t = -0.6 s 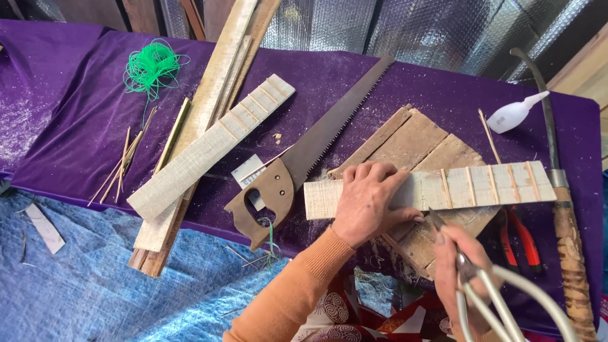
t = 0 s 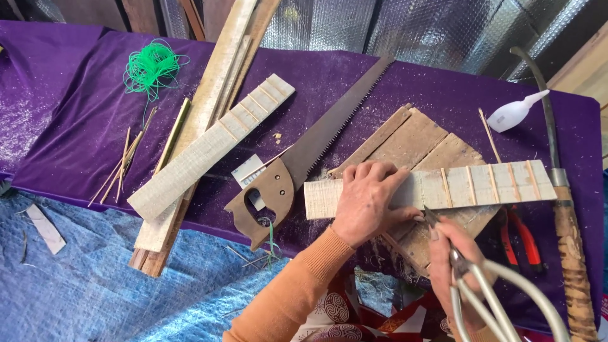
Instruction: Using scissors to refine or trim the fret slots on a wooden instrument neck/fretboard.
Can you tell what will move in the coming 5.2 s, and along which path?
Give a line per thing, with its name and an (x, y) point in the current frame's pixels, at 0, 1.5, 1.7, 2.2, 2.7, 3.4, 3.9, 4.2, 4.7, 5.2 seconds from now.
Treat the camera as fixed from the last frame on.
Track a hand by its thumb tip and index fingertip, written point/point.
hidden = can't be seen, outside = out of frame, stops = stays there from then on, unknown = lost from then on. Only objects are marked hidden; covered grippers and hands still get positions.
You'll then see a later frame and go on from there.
large metal scissors: (475, 280) (466, 276) (489, 283) (555, 244) (540, 248) (548, 245) (512, 217) (507, 218) (504, 231) (504, 246)
pale wooden fretboard: (429, 190) (429, 192) (431, 193) (437, 191) (440, 196) (438, 195) (425, 191) stops
left hand: (421, 217)/(406, 174) (420, 217)/(407, 172) (421, 218)/(408, 172) (421, 192)/(407, 175) (441, 253)/(449, 225) (427, 224)/(412, 184) (419, 216)/(404, 179) stops
right hand: (435, 240)/(433, 230) (431, 233)/(433, 221) (455, 242)/(443, 231) (491, 184)/(487, 183) (485, 184)/(483, 182) (469, 190)/(472, 190) (443, 174)/(443, 182) (439, 174)/(440, 181) (437, 183)/(438, 186) (437, 194)/(439, 198)

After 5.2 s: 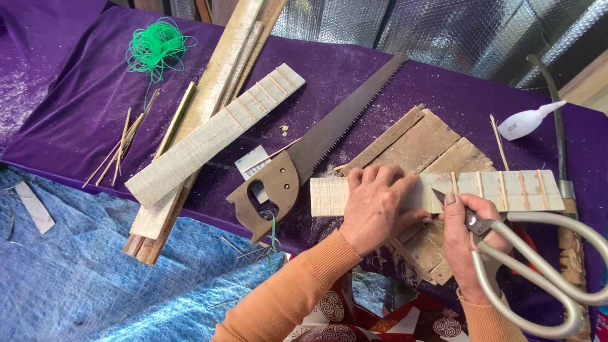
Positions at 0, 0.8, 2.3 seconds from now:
large metal scissors: (518, 255) (506, 279) (504, 297)
right hand: (451, 197)/(452, 201) (448, 216)/(449, 222) (453, 238)/(455, 239)

